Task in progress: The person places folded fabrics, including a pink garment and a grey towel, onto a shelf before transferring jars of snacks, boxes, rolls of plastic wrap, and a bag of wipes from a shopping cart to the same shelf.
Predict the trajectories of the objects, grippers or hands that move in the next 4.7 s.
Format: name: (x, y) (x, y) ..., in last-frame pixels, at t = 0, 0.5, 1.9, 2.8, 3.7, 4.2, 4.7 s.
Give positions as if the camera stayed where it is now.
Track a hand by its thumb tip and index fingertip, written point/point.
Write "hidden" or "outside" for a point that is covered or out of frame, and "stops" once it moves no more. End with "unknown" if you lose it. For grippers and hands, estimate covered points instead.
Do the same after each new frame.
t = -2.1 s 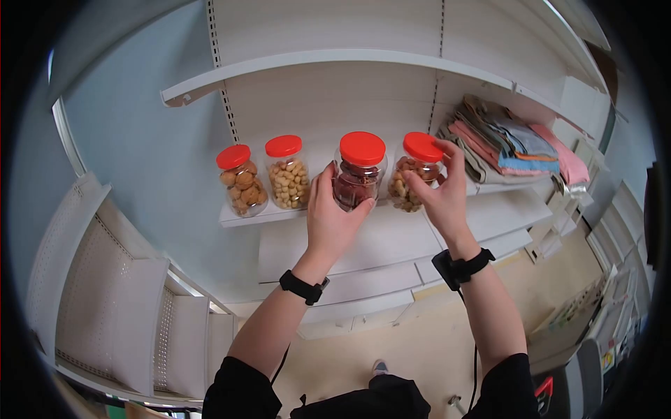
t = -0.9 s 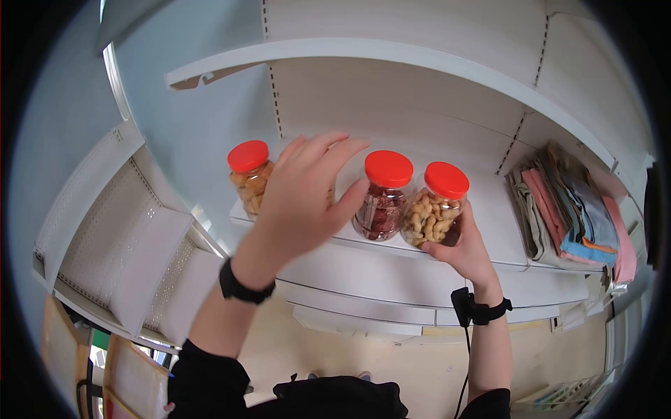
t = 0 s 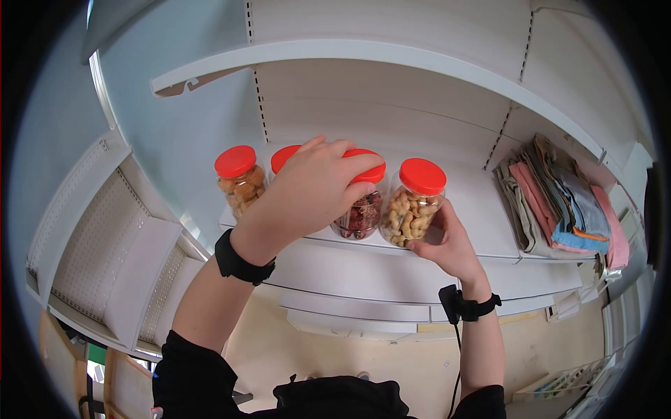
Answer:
red-lidded jar of dates: (360, 201) (360, 202) (354, 184) stops
red-lidded jar of walnuts: hidden hidden hidden hidden outside (386, 409) (484, 237)
left hand: (365, 186)/(372, 164) (367, 188)/(375, 165) (372, 391)/(380, 391) outside unknown
right hand: (410, 245)/(423, 194) (410, 243)/(425, 194) (446, 400)/(459, 392) unknown

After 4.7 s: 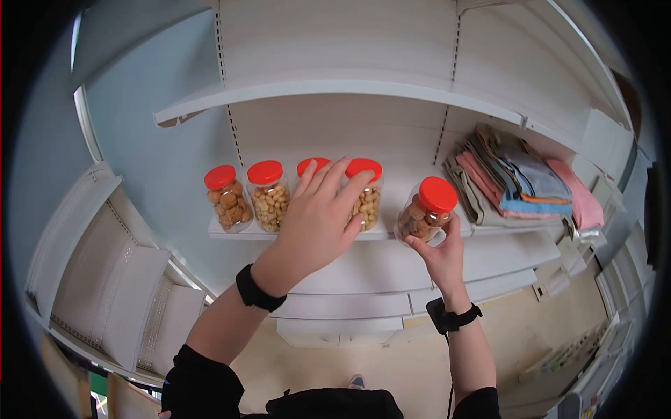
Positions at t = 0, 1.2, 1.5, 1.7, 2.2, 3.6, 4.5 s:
red-lidded jar of walnuts: (427, 213) (405, 196) stops
left hand: (355, 217)/(367, 179) (365, 199)/(372, 172) (365, 200)/(372, 171) (370, 201)/(374, 174) (392, 344)/(408, 344) outside outside
right hand: (409, 239)/(440, 207) (401, 227)/(418, 189) (401, 228)/(418, 190) (409, 225)/(426, 190) (450, 362)/(461, 354) unknown

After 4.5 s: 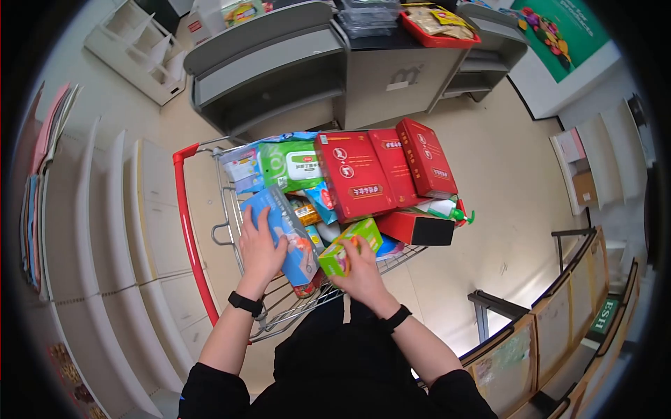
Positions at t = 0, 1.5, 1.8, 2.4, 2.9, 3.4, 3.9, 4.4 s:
blue box of gloves: (281, 236) (303, 243) (303, 243) (303, 243) (303, 243) (294, 250) (267, 249) (297, 246)
large red gift box: (352, 175) (343, 179) (285, 190) (354, 191) stops
left hand: (283, 238)/(267, 209) (329, 214)/(314, 216) (276, 235)/(261, 234) (354, 228)/(334, 227) (345, 252)/(329, 239) (300, 257)/(265, 248) (273, 262)/(244, 253) (289, 265)/(272, 252)
right hand: (336, 278)/(343, 243) (431, 249)/(422, 212) stops

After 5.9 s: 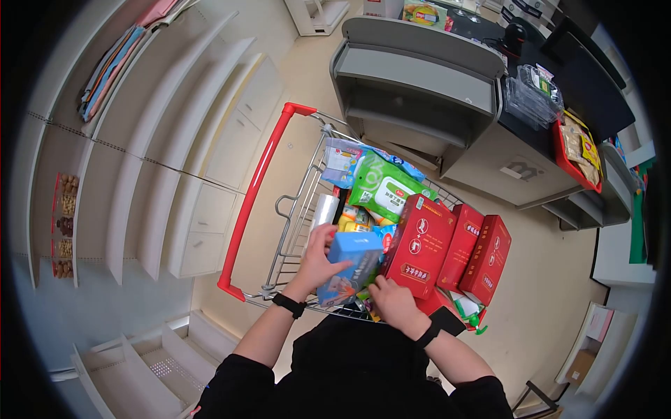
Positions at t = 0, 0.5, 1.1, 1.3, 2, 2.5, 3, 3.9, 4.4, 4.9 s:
blue box of gloves: (351, 268) (268, 263) (215, 286) (225, 308) (146, 301) (102, 276) (111, 278) (110, 260) (112, 256) (113, 253)
green box: (373, 304) (379, 296) (273, 307) (244, 305) (144, 296) (102, 264) (107, 266) (103, 250) stops
left hand: (349, 264)/(342, 239) (264, 271)/(244, 247) (202, 289)/(203, 273) (197, 298)/(206, 274) (130, 301)/(140, 292) (97, 276)/(102, 273) (111, 277)/(106, 277) (113, 261)/(105, 261) (114, 256)/(107, 258) (112, 264)/(106, 263)
right hand: (377, 300)/(373, 289) (360, 297)/(357, 293) (251, 332)/(263, 284) (205, 289)/(219, 265) (123, 290)/(129, 274) (104, 274)/(102, 263) (104, 269)/(104, 258) (100, 252)/(102, 243) (100, 249)/(103, 240) (111, 246)/(113, 231)

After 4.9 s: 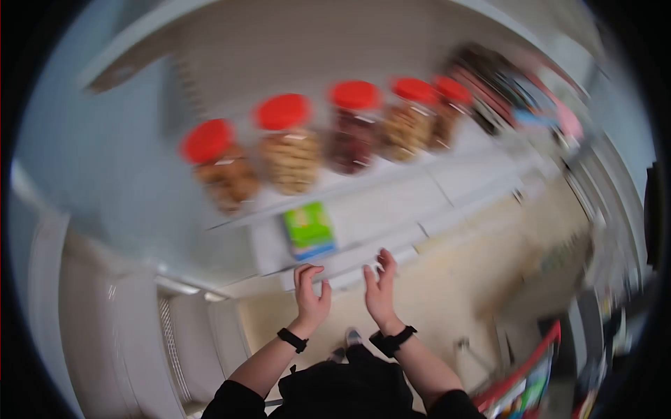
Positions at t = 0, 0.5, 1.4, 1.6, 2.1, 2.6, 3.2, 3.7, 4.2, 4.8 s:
green box: (308, 225) (308, 225) (308, 225) (308, 225) (308, 225) (308, 225) (308, 225) (308, 225) (318, 221) (324, 218)
clear plastic wrap roll with orange end: (512, 401) (512, 401) (515, 399) (513, 397) (531, 411) (410, 376) (284, 279) (273, 230) (291, 233) (291, 233)
white printed wrap roll: hidden outside outside outside outside (399, 402) (246, 285) (256, 240) (271, 250) (276, 247)
left hand: (327, 279)/(319, 267) (475, 404)/(478, 405) (496, 417)/(506, 404) (496, 413)/(504, 404) (523, 417)/(519, 408) (395, 403)/(403, 384) (263, 286)/(260, 284) (267, 242)/(252, 230) (277, 242)/(262, 224) (282, 240)/(268, 226)
right hand: (366, 268)/(383, 251) outside outside outside outside (401, 401)/(415, 376) (293, 308)/(295, 275) (268, 251)/(270, 238) (326, 221)/(328, 213) (330, 219)/(333, 212)

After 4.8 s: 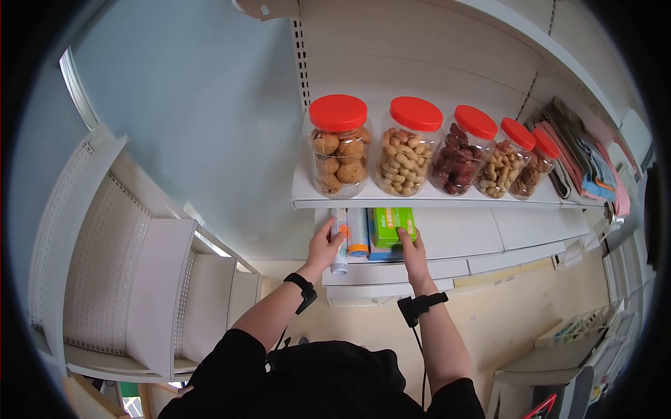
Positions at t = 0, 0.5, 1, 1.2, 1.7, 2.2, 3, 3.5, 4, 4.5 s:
left hand: (343, 235)/(333, 217) (342, 271)/(331, 237) (342, 269)/(328, 236) (330, 265)/(319, 243) (356, 326)/(359, 325) (448, 397)/(452, 395) outside outside outside outside
right hand: (401, 229)/(403, 223) (405, 233)/(407, 228) (425, 245)/(421, 240) (438, 267)/(438, 260) (459, 409)/(469, 405) outside outside unknown

